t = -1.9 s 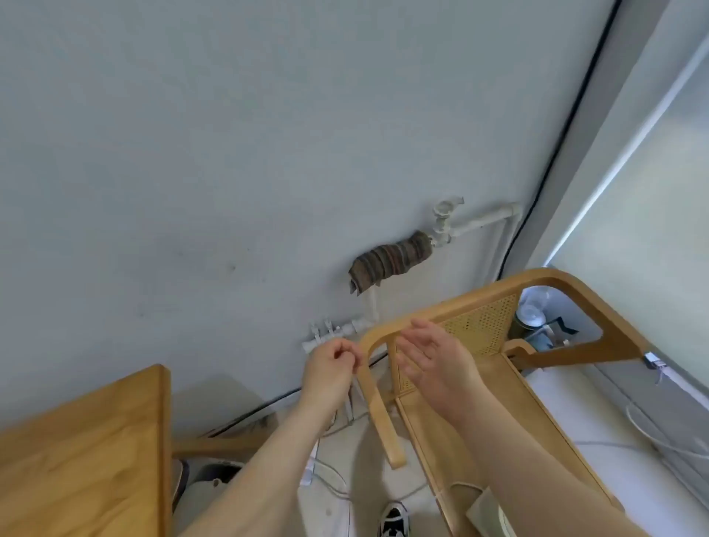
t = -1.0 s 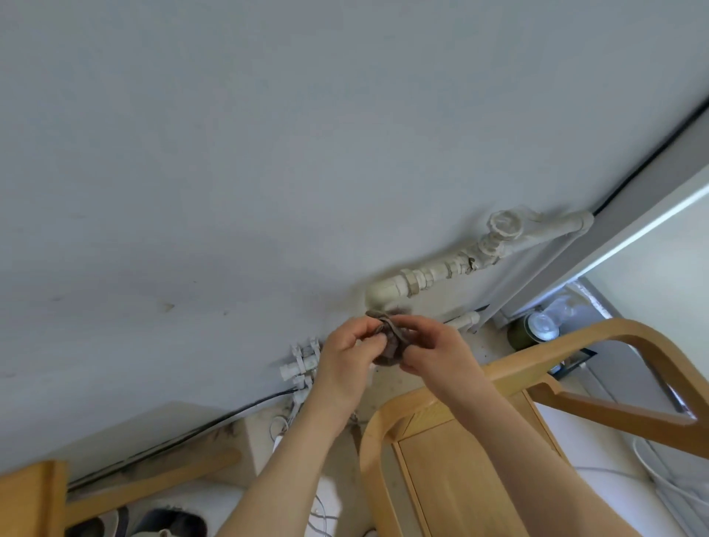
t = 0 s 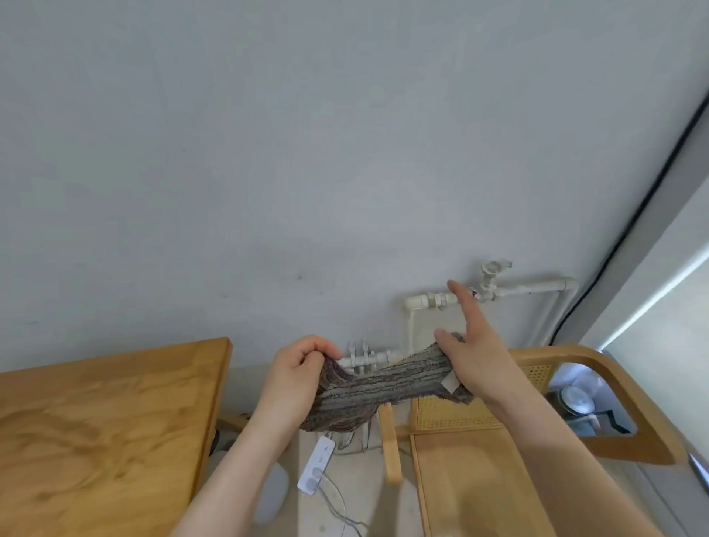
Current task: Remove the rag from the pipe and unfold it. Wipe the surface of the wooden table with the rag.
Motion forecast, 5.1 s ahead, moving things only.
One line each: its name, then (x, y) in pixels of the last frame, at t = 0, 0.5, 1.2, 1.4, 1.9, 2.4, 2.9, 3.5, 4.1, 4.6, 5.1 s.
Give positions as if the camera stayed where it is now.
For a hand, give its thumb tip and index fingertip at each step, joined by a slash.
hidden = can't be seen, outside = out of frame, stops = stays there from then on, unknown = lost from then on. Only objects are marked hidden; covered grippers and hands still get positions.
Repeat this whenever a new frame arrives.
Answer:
striped gray rag: (382, 387) (305, 491) outside outside outside outside outside (132, 503) outside outside outside
left hand: (315, 354)/(344, 358) (271, 505)/(252, 522) outside outside outside outside outside outside outside outside outside
right hand: (435, 322)/(436, 284) (347, 469)/(352, 461) outside outside outside outside outside outside/(103, 521) outside outside outside

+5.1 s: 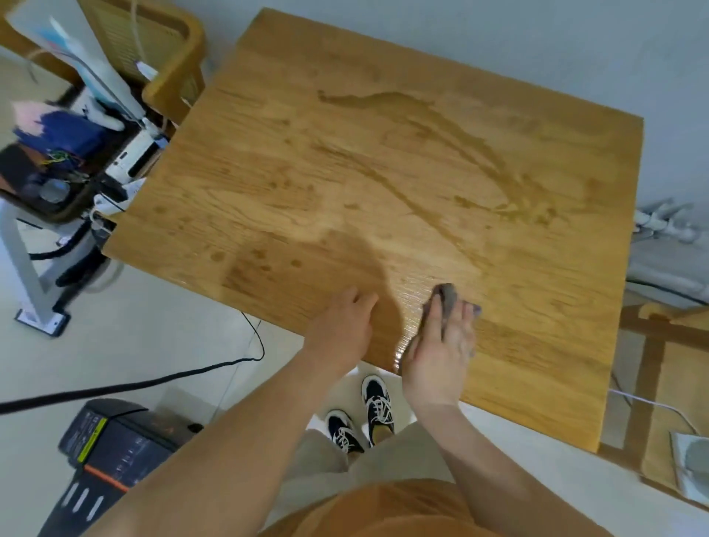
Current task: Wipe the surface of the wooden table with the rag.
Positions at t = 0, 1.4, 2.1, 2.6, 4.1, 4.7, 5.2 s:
striped gray rag: (446, 302) (362, 288) (279, 264) (259, 244) (223, 220) (193, 178) (205, 158)
left hand: (369, 317)/(374, 300) (218, 269)/(218, 263) (148, 192)/(147, 194) (148, 191)/(155, 197) (188, 136)/(194, 150) (187, 124)/(189, 141) (187, 123)/(188, 142)
right hand: (429, 336)/(440, 300) (338, 311)/(357, 289) (240, 274)/(272, 260) (229, 265)/(258, 246) (199, 222)/(223, 223) (164, 195)/(182, 175) (187, 176)/(205, 159)

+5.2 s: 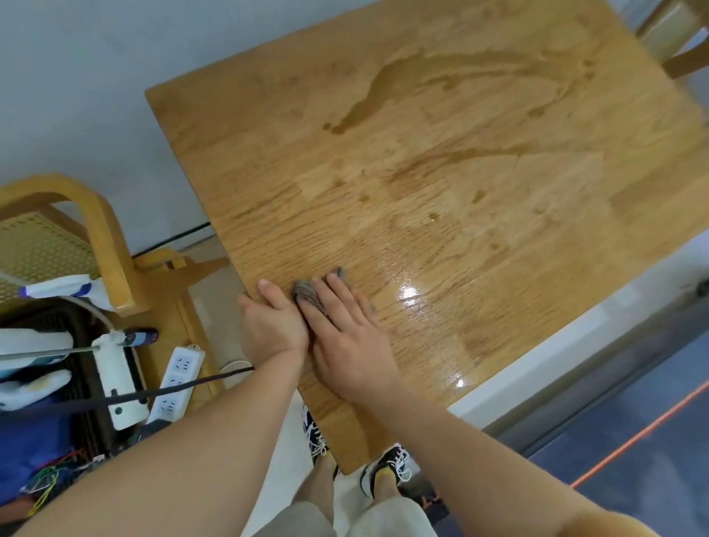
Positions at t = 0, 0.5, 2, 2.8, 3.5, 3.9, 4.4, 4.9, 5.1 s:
striped gray rag: (314, 292) (368, 268) (356, 263) (266, 254) (182, 128) (237, 196) (196, 111) (351, 172) (309, 170)
left hand: (255, 281)/(254, 299) (256, 282)/(255, 298) (261, 265)/(246, 274) (208, 184)/(217, 197) (183, 182)/(217, 175) (161, 152)/(189, 162) (164, 151)/(196, 161) (161, 152)/(186, 170) (205, 166)/(182, 142)
right hand: (322, 326)/(310, 293) (380, 302)/(372, 270) (363, 304)/(348, 268) (271, 291)/(260, 263) (185, 160)/(178, 130) (230, 219)/(222, 194) (210, 149)/(198, 122) (333, 198)/(346, 172) (303, 197)/(301, 176)

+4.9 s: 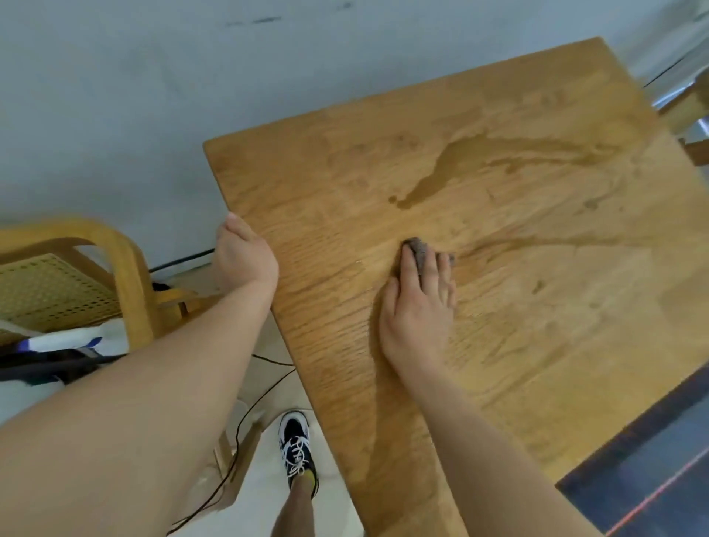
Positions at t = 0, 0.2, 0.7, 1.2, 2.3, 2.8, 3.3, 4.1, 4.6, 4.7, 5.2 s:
striped gray rag: (418, 254) (375, 247) (397, 202) (349, 219) (286, 158) (337, 203) (330, 104) (348, 230) (363, 172) (412, 237) (348, 92)
left hand: (222, 217)/(238, 230) (267, 237)/(245, 208) (331, 256)/(313, 224) (321, 262)/(314, 223) (294, 235)/(276, 204) (296, 233)/(276, 205) (296, 236)/(275, 207) (299, 233)/(277, 205) (369, 226)/(338, 188) (381, 225)/(345, 189) (377, 224)/(344, 191)
right hand: (398, 279)/(409, 250) (369, 277)/(363, 250) (392, 223)/(390, 198) (346, 243)/(344, 215) (295, 188)/(283, 167) (342, 237)/(329, 206) (329, 125)/(324, 103) (352, 257)/(332, 233) (365, 197)/(354, 168) (416, 268)/(398, 236) (351, 116)/(338, 97)

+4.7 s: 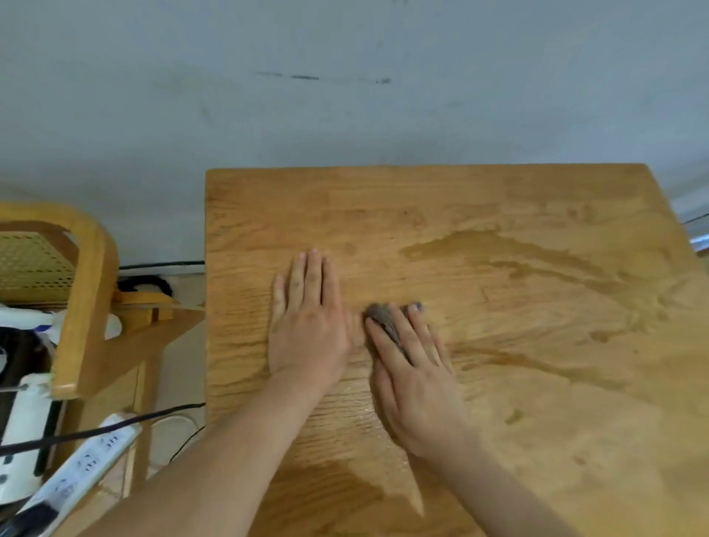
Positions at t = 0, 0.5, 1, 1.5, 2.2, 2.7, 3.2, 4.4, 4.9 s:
striped gray rag: (383, 320) (364, 156) (391, 170) (408, 221) (412, 291) (507, 352) (549, 398) (503, 357) (494, 397)
left hand: (350, 299)/(326, 250) (346, 296)/(327, 252) (343, 297)/(323, 256) (342, 298)/(323, 258) (367, 329)/(345, 286) (389, 354)/(366, 307) (389, 357)/(366, 311) (440, 398)/(414, 345) (435, 398)/(415, 346)
right hand: (377, 355)/(370, 314) (360, 179)/(355, 158) (383, 191)/(380, 165) (399, 241)/(394, 212) (404, 323)/(404, 290) (496, 374)/(503, 342) (532, 423)/(539, 391) (491, 395)/(489, 359) (485, 437)/(484, 396)

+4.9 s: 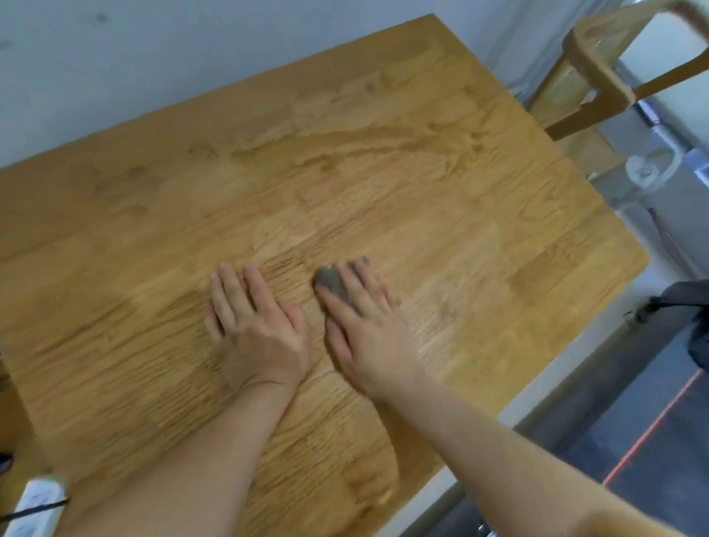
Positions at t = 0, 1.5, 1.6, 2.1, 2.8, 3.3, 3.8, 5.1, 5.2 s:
striped gray rag: (333, 283) (202, 147) (245, 196) (122, 127) (263, 110) (273, 143) (263, 176) (313, 176) (296, 115)
left hand: (279, 308)/(243, 272) (259, 248)/(237, 228) (255, 245)/(242, 242) (250, 246)/(246, 247) (253, 246)/(251, 250) (253, 252)/(247, 251) (256, 248)/(247, 245) (263, 240)/(258, 231) (289, 200)/(272, 186)
right hand: (335, 320)/(328, 287) (207, 169)/(193, 147) (251, 218)/(232, 199) (128, 152)/(110, 137) (269, 133)/(255, 113) (282, 165)/(262, 146) (279, 192)/(258, 175) (327, 212)/(304, 188) (306, 146)/(288, 122)

